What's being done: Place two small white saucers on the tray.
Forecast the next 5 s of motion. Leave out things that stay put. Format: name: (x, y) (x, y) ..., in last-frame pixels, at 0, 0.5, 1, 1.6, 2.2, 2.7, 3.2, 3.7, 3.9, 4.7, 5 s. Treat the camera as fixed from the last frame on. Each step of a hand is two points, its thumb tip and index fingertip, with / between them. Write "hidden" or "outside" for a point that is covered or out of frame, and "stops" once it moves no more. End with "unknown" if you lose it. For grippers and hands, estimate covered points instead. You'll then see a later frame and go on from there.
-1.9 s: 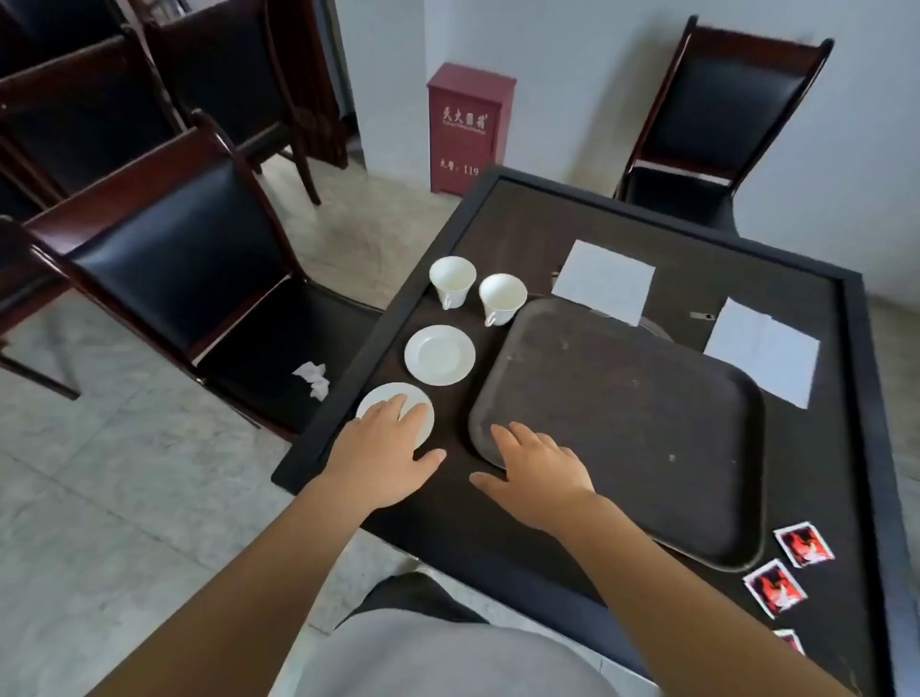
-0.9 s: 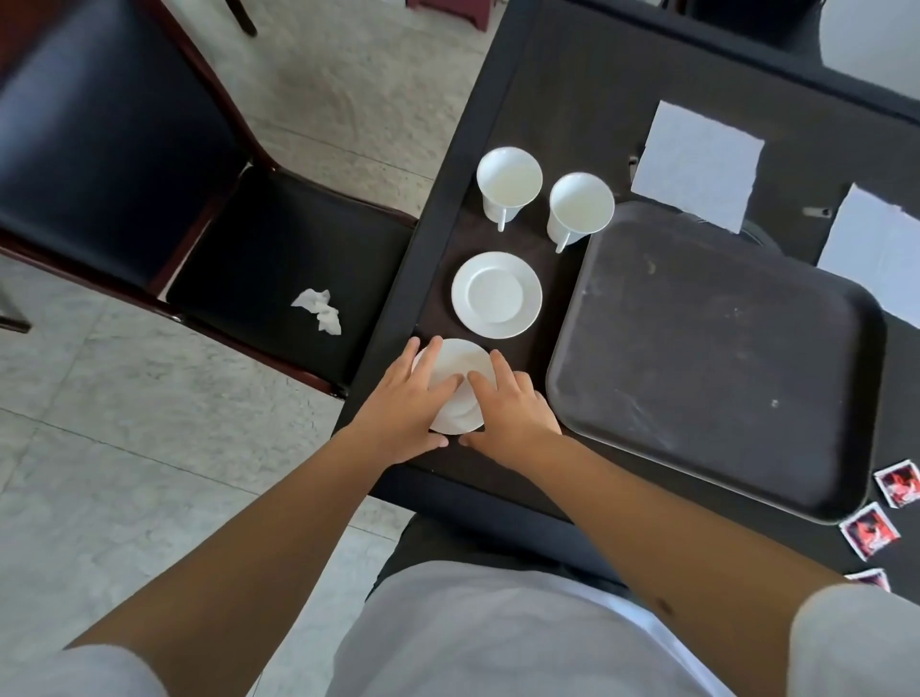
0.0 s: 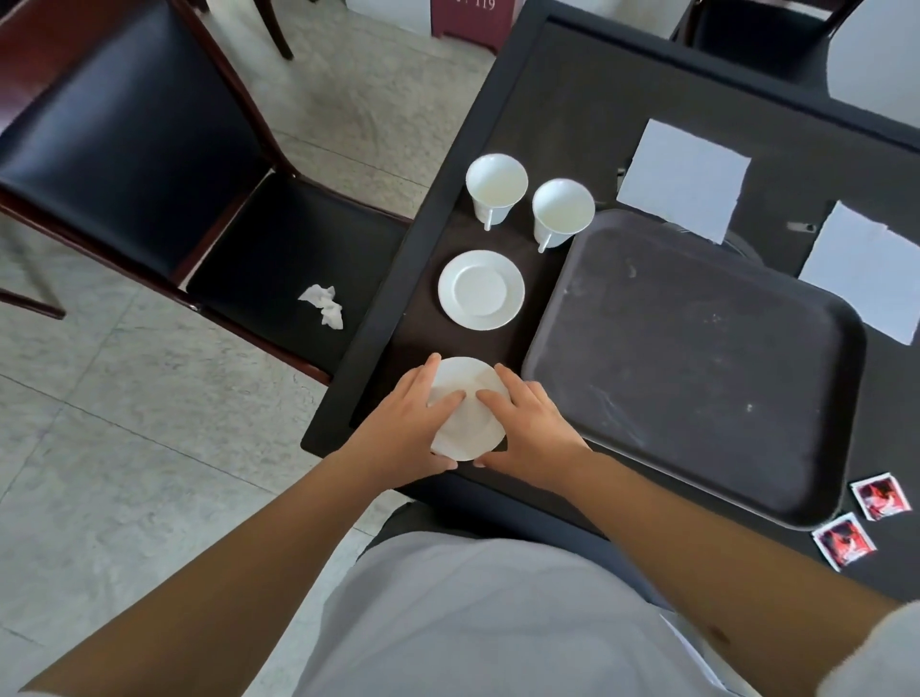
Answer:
small white saucer: (466, 408) (597, 433) (745, 439) (781, 371) (776, 345) stops
left hand: (455, 468)/(461, 391) (568, 487)/(585, 414) (708, 483)/(729, 420) (752, 410)/(767, 362) (751, 381)/(767, 343) (759, 382)/(776, 342) (678, 369)/(681, 316) (512, 342)/(505, 293) (480, 334)/(481, 282) (470, 332)/(482, 292) (484, 344)/(494, 298)
right hand: (475, 458)/(477, 390) (590, 486)/(603, 413) (722, 488)/(751, 421) (768, 417)/(789, 364) (767, 387)/(784, 340) (767, 385)/(793, 341) (700, 393)/(716, 342) (538, 357)/(540, 308) (505, 342)/(509, 300) (490, 334)/(488, 288) (502, 348)/(500, 295)

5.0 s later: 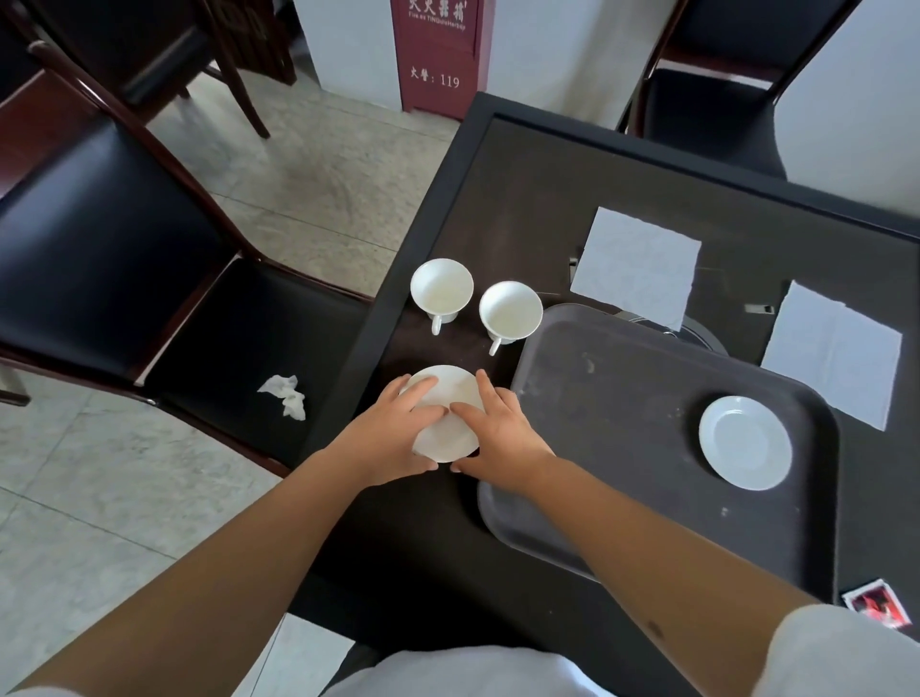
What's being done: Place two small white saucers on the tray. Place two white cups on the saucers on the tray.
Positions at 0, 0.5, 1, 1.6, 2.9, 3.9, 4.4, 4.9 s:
small white saucer: (446, 412) (557, 420) (608, 408) (609, 397) stops
white cup with handle: (510, 313) (510, 313) (510, 313) (510, 313) (510, 313) (510, 313) (521, 343) (617, 465)
left hand: (434, 461)/(445, 408) (540, 469)/(550, 421) (595, 448)/(602, 406) (593, 437)/(603, 393) (495, 427)/(495, 365) (498, 341)/(509, 276) (515, 380)/(516, 302) (600, 506)/(615, 409)
right hand: (454, 463)/(450, 404) (553, 471)/(559, 411) (604, 452)/(616, 403) (607, 437)/(621, 398) (536, 438)/(548, 385) (502, 343)/(519, 301) (520, 381)/(529, 318) (610, 513)/(636, 424)

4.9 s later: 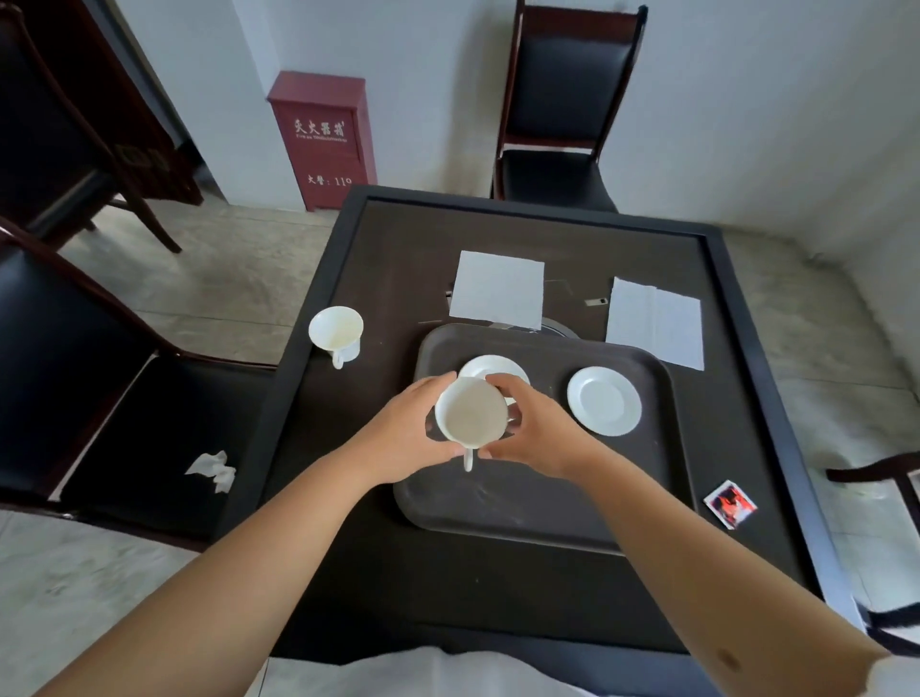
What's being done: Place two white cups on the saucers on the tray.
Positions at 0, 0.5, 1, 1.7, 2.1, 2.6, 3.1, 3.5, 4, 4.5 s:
white cup with handle: (471, 412) (597, 448) (649, 420) (624, 390) stops
left hand: (467, 448)/(463, 373) (594, 481)/(580, 402) (647, 452)/(639, 389) (616, 417)/(617, 366) (617, 412)/(616, 361) (614, 416)/(606, 366) (594, 426)/(573, 373) (585, 480)/(564, 416) (560, 520)/(531, 446) (517, 543)/(478, 475)
right hand: (475, 452)/(480, 381) (602, 490)/(616, 420) (653, 457)/(664, 398) (629, 417)/(638, 372) (624, 413)/(635, 368) (624, 417)/(640, 372) (631, 445)/(655, 400) (612, 506)/(626, 440) (590, 541)/(599, 463) (549, 547)/(544, 466)

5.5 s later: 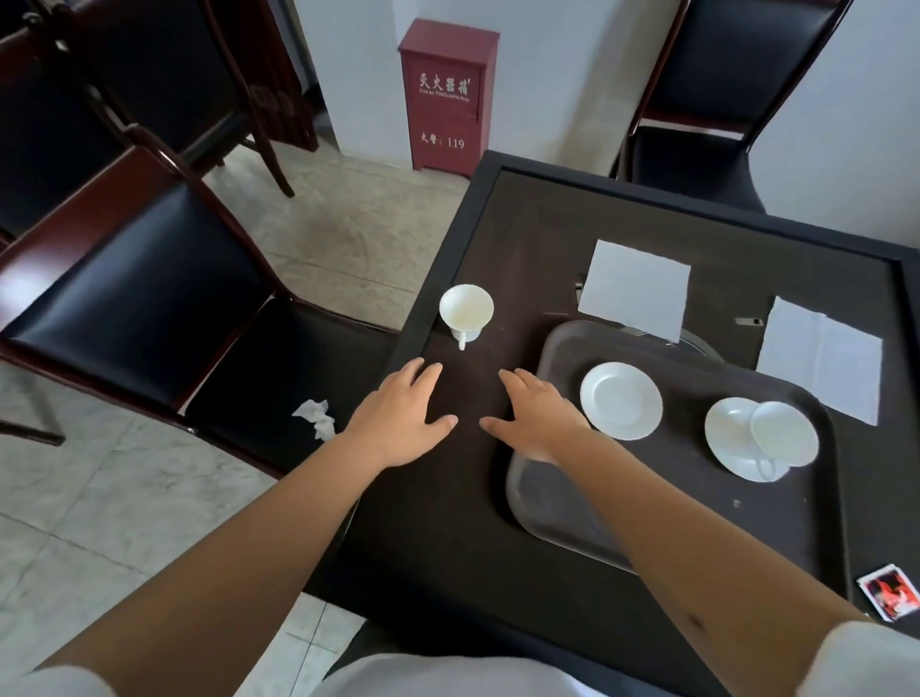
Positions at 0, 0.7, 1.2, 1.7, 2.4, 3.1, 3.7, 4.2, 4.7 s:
white cup with handle: (466, 312) (465, 309) (468, 315) (488, 365) (641, 461) (672, 422) (639, 386) stops
left hand: (453, 414)/(434, 359) (462, 333)/(450, 280) (460, 340)/(454, 288) (482, 396)/(473, 329) (633, 505)/(630, 414) (668, 457)/(661, 383) (635, 411)/(625, 352) (629, 414)/(621, 357) (629, 416)/(620, 356)
right hand: (482, 417)/(503, 365) (464, 333)/(485, 287) (467, 342)/(484, 298) (488, 401)/(505, 343) (638, 506)/(668, 432) (671, 461)/(694, 403) (641, 414)/(659, 371) stops

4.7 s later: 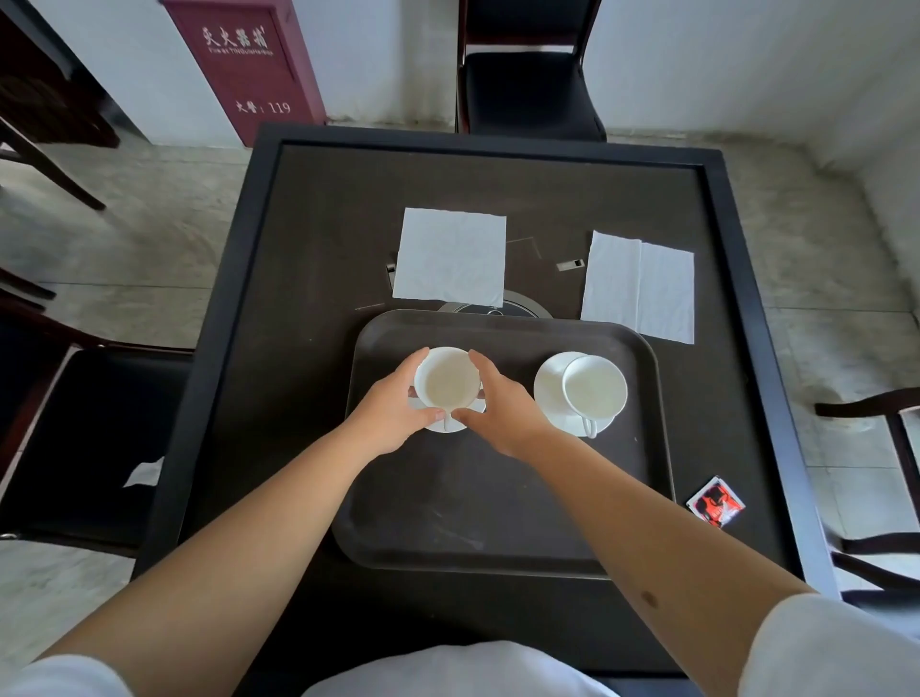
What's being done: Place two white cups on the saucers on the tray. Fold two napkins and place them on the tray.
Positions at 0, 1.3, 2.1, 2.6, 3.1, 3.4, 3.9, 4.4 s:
white paper napkin: (450, 257) (450, 257) (450, 257) (450, 257) (453, 271) (451, 272) (455, 282) (464, 287)
left hand: (442, 413)/(426, 347) (488, 494)/(461, 414) (448, 299)/(429, 251) (431, 232)/(432, 204) (430, 233)/(437, 210) (425, 224)/(429, 230) (414, 275)/(417, 277) (432, 267)/(435, 237)
right hand: (454, 412)/(470, 352) (510, 509)/(534, 427) (495, 311)/(509, 263) (488, 241)/(494, 219) (487, 234)/(477, 218) (489, 235)/(486, 240) (490, 280)/(491, 282) (493, 274)/(498, 252)

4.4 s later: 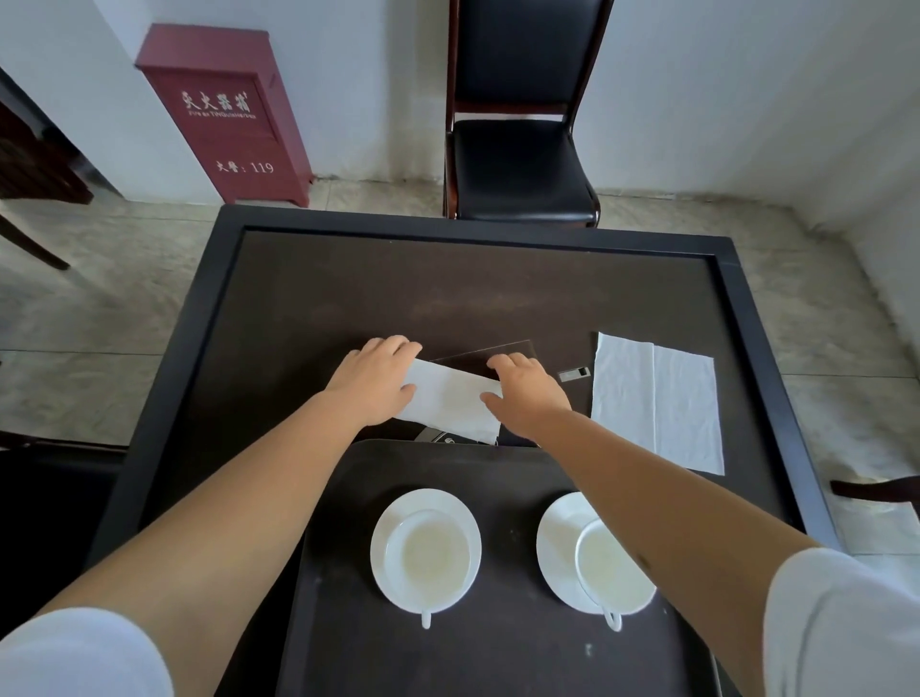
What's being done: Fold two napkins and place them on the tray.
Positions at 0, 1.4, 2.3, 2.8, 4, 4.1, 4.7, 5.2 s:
white paper napkin: (450, 400) (478, 634) outside outside stops
left hand: (411, 382)/(416, 344) (406, 627)/(426, 595) outside outside/(347, 654) outside outside outside outside
right hand: (485, 390)/(490, 360) (566, 606)/(538, 595) outside outside outside outside outside outside

